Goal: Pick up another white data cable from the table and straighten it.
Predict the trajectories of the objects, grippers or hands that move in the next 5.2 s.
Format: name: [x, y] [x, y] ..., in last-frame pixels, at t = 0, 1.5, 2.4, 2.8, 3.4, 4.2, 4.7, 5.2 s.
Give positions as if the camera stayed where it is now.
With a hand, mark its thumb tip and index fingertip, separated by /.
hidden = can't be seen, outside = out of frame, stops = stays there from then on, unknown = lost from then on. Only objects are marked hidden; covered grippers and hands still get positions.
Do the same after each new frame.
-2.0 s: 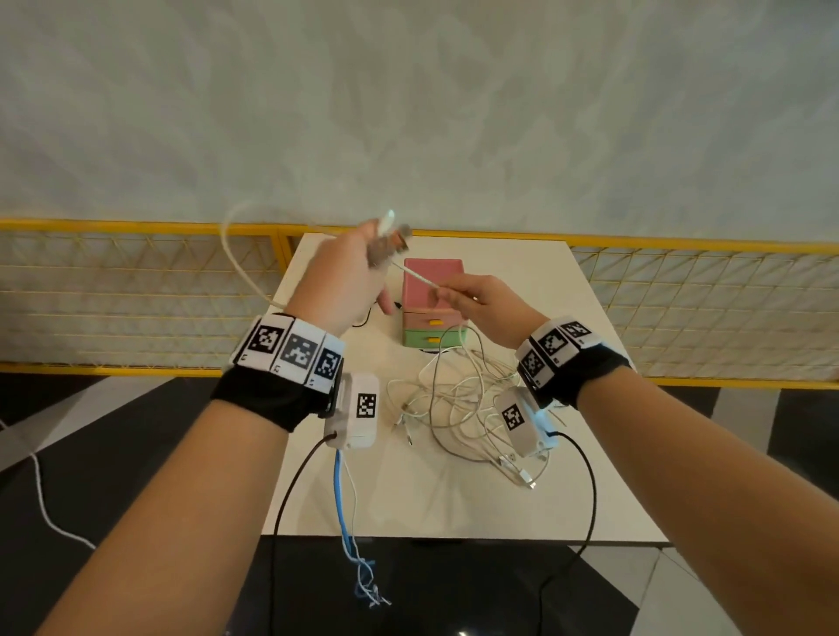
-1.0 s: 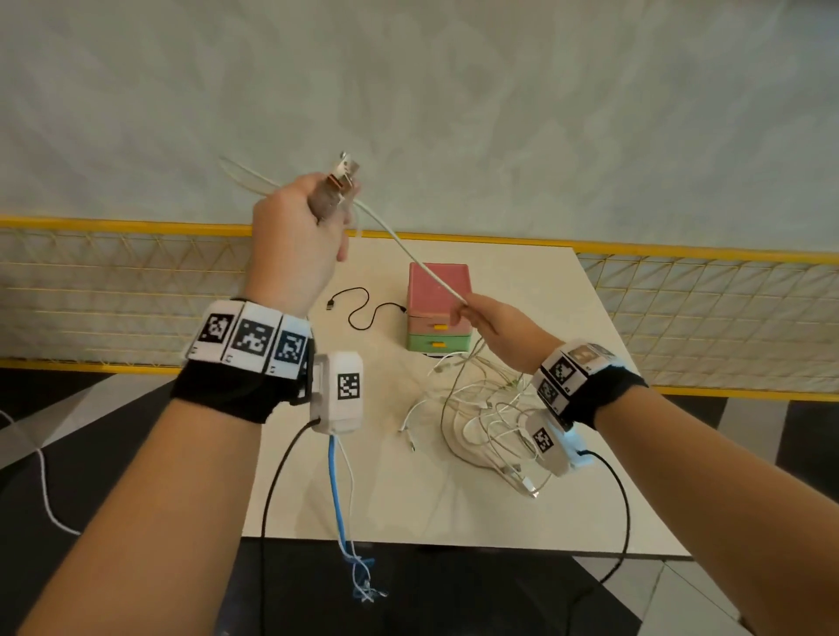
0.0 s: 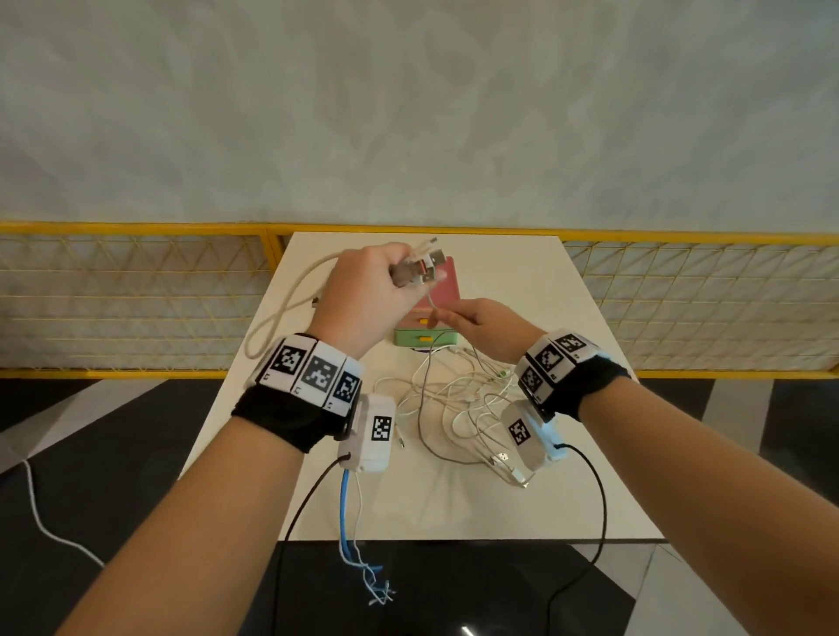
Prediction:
bundle of blue and white data cables: [345, 492] [394, 451] [387, 466] [384, 465] [318, 446] [439, 542] [406, 427] [410, 443]
white data cable: [282, 311] [450, 495] [468, 483] [463, 520] [444, 538] hidden hidden hidden
left hand: [442, 270]/[421, 275] [452, 288]/[493, 352] [443, 265]/[493, 347] [415, 232]/[470, 334] [327, 250]/[360, 315] [507, 381]/[501, 440] [395, 229]/[366, 289] [434, 317]/[420, 368]
right hand: [440, 308]/[430, 324] [492, 506]/[461, 430] [480, 504]/[475, 522] [487, 576]/[486, 566] [508, 592]/[520, 608] [422, 448]/[412, 466] [443, 555]/[430, 496] [499, 461]/[485, 453]

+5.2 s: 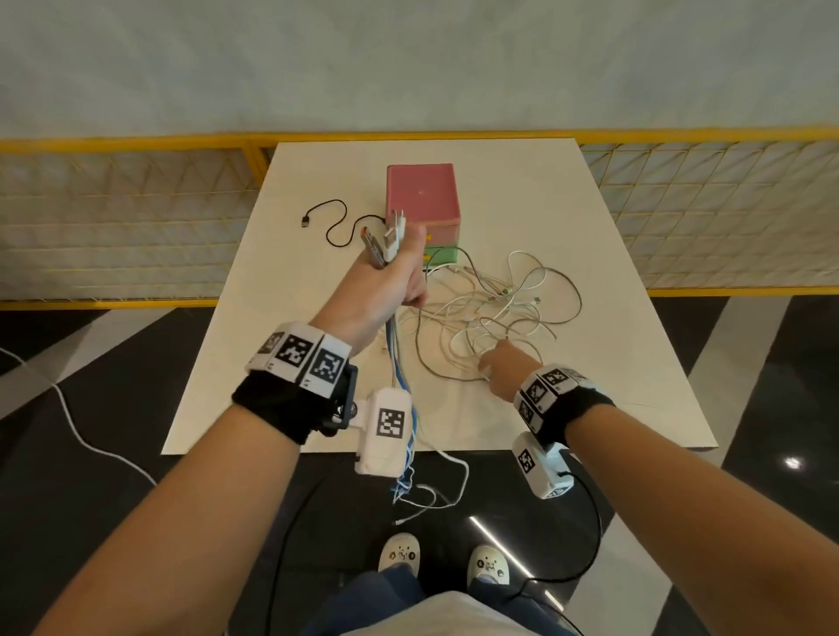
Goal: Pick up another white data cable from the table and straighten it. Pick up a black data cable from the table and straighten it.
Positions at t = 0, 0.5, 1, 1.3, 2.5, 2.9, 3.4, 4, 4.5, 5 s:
bundle of blue and white data cables: [396, 361] [382, 353] [400, 375] [408, 390] [379, 412] [351, 415] [342, 319] [375, 387] [349, 343] [358, 392]
white data cable: [485, 328] [481, 335] [483, 306] [455, 315] [452, 273] [459, 261] [427, 197] [454, 202] [471, 263] [452, 489]
left hand: [419, 223]/[404, 282] [398, 225]/[412, 276] [410, 252]/[443, 260] [457, 252]/[458, 254] [405, 207]/[416, 221] [351, 189]/[320, 139] [300, 134]/[328, 162] [380, 154]/[396, 164] [398, 175]/[406, 168] [390, 196]/[448, 293]
right hand: [495, 378]/[482, 371] [490, 366]/[475, 362] [478, 285]/[477, 278] [448, 279]/[434, 283] [455, 210]/[456, 228] [462, 218]/[459, 231] [486, 222]/[486, 237] [460, 170]/[456, 164] [449, 197]/[448, 188] [444, 339]/[427, 336]

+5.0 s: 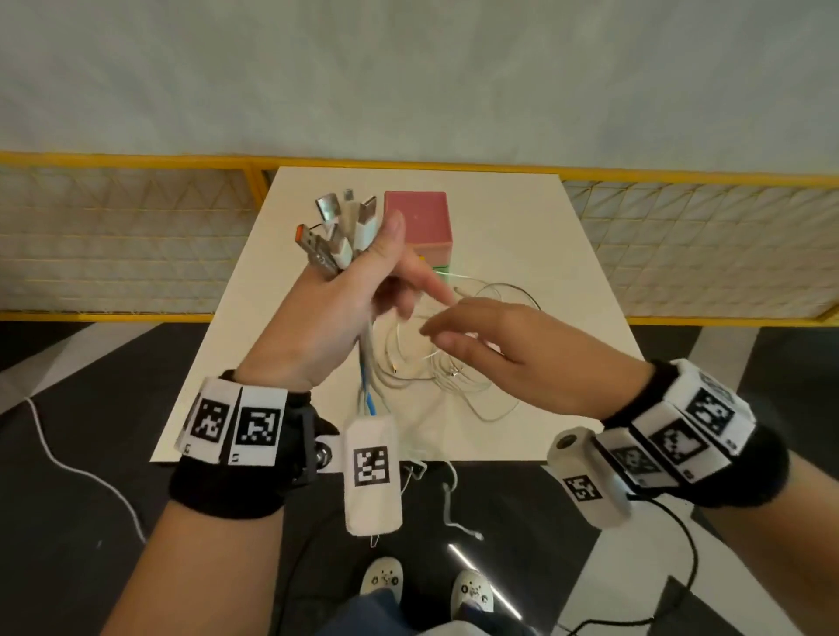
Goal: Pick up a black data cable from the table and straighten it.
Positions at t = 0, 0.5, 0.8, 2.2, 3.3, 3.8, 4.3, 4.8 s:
bundle of blue and white data cables: [367, 380] [452, 388] [445, 385] [352, 336] [308, 362] [374, 345] [378, 303] [358, 323]
white data cable: hidden hidden hidden [441, 337] [414, 292] [439, 324] [413, 294] [454, 294]
left hand: [402, 211]/[448, 296] [456, 252]/[444, 222] [429, 211]/[443, 302] [257, 128]/[278, 202] [329, 244]/[355, 264] [414, 232]/[424, 263] [360, 158]/[378, 196] [433, 198]/[447, 236]
right hand: [442, 340]/[425, 340] [435, 356]/[428, 383] [428, 345]/[424, 375] [376, 389]/[379, 397] [393, 323]/[375, 317] [424, 257]/[416, 255] [417, 306]/[420, 331] [438, 245]/[432, 247]

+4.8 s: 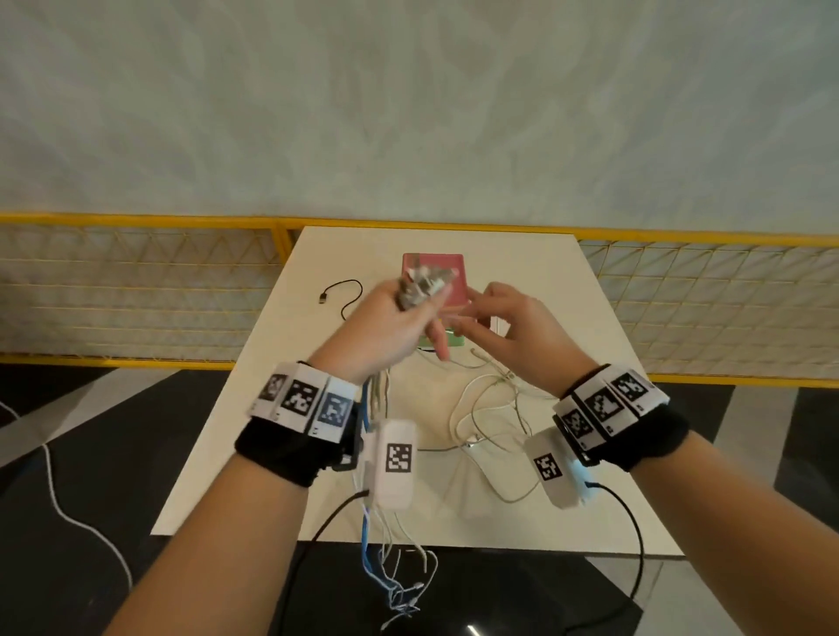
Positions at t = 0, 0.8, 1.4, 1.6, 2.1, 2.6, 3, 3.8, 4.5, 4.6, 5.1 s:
bundle of blue and white data cables: [371, 407] [374, 417] [390, 517] [388, 516] [379, 506] [378, 500] [375, 416] [365, 472] [430, 475] [425, 470] [432, 505]
white data cable: [472, 380] [474, 315] [479, 377] [480, 315] [489, 322] [495, 294] [490, 292] [472, 541] hidden hidden hidden
left hand: [450, 281]/[465, 316] [426, 265]/[427, 219] [481, 309]/[486, 314] [441, 295]/[451, 320] [466, 310]/[472, 294] [401, 253]/[414, 273] [434, 268]/[438, 294] [429, 302]/[405, 388] [456, 300]/[511, 377] [436, 287]/[499, 366] [476, 344]/[498, 405]
right hand: [455, 323]/[449, 325] [489, 317]/[489, 338] [478, 320]/[483, 350] [486, 315]/[483, 333] [483, 307]/[480, 317] [521, 310]/[515, 318] [484, 312]/[481, 277] [491, 537]/[498, 541] [447, 493]/[444, 510] [444, 515]/[438, 522] [428, 432]/[417, 433]

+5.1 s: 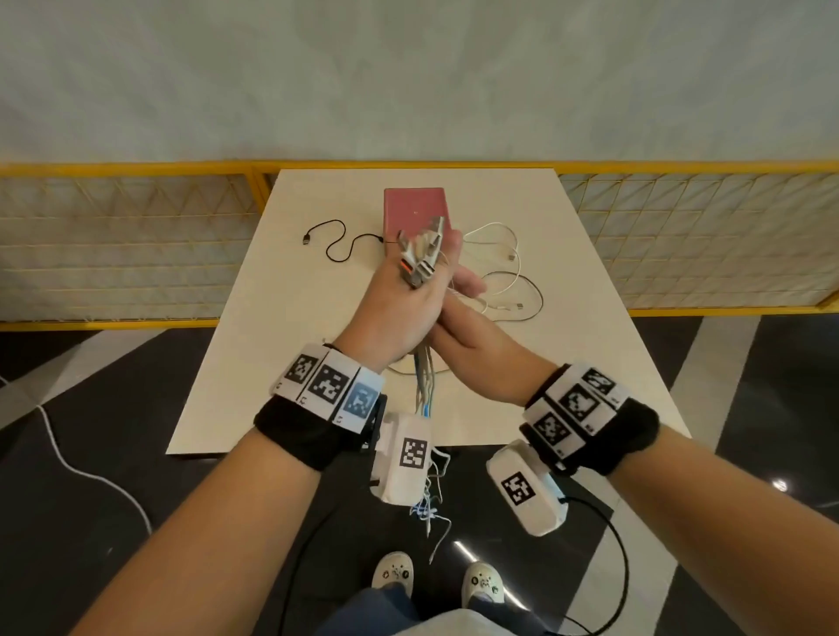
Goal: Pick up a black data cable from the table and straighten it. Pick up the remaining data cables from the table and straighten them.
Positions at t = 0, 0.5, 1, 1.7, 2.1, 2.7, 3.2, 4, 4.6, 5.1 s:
bundle of blue and white data cables: [423, 380] [386, 340] [363, 344] [384, 363] [401, 331] [406, 323] [407, 298] [376, 308] [384, 296] [366, 298]
grey braided data cable: [524, 315] [524, 315] [481, 307] [492, 268] [496, 248] [509, 242] [482, 238] [465, 180] [440, 159] [426, 128]
left hand: [457, 233]/[478, 292] [334, 153]/[341, 226] [388, 206]/[379, 261] [419, 246]/[430, 264] [446, 230]/[445, 246] [438, 201]/[442, 228] [406, 165]/[429, 190] [447, 177]/[437, 222] [419, 131]/[437, 141] [383, 123]/[386, 129]
right hand: [417, 322]/[407, 323] [431, 425]/[415, 395] [440, 399]/[427, 381] [418, 291]/[436, 280] [428, 278]/[420, 290] [438, 252]/[426, 262] [423, 271]/[424, 294] [450, 197]/[447, 202] [463, 172]/[458, 179] [489, 173]/[491, 196]

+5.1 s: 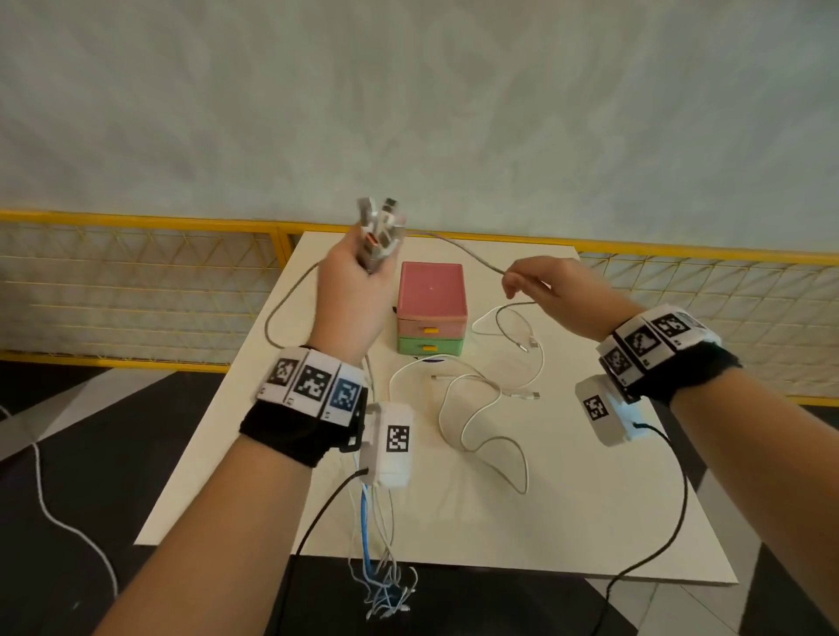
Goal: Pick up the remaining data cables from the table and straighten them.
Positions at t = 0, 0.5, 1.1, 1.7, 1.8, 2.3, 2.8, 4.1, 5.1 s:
bundle of blue and white data cables: [367, 407] [351, 391] [377, 453] [463, 539] [448, 527] [410, 431] [337, 449] [367, 460] [394, 402]
grey braided data cable: [446, 239] [438, 237] [462, 621] hidden hidden hidden hidden hidden hidden
thin white data cable: [465, 422] [465, 422] [465, 422] [465, 422] [465, 422] [465, 422] [465, 422] [441, 399] [440, 416]
left hand: [401, 228]/[404, 232] [375, 218]/[382, 233] [445, 288]/[421, 376] [484, 347]/[479, 427] [444, 311]/[434, 392] [325, 230]/[330, 322] [342, 299]/[314, 359] [439, 368]/[448, 382] [399, 271]/[406, 318]
right hand: [510, 276]/[510, 297] [524, 265]/[516, 289] [468, 458]/[469, 462] [429, 418]/[421, 445] [422, 427]/[413, 438] [437, 483]/[431, 470] [464, 466]/[440, 454] [454, 325]/[445, 321] [423, 388]/[414, 411]

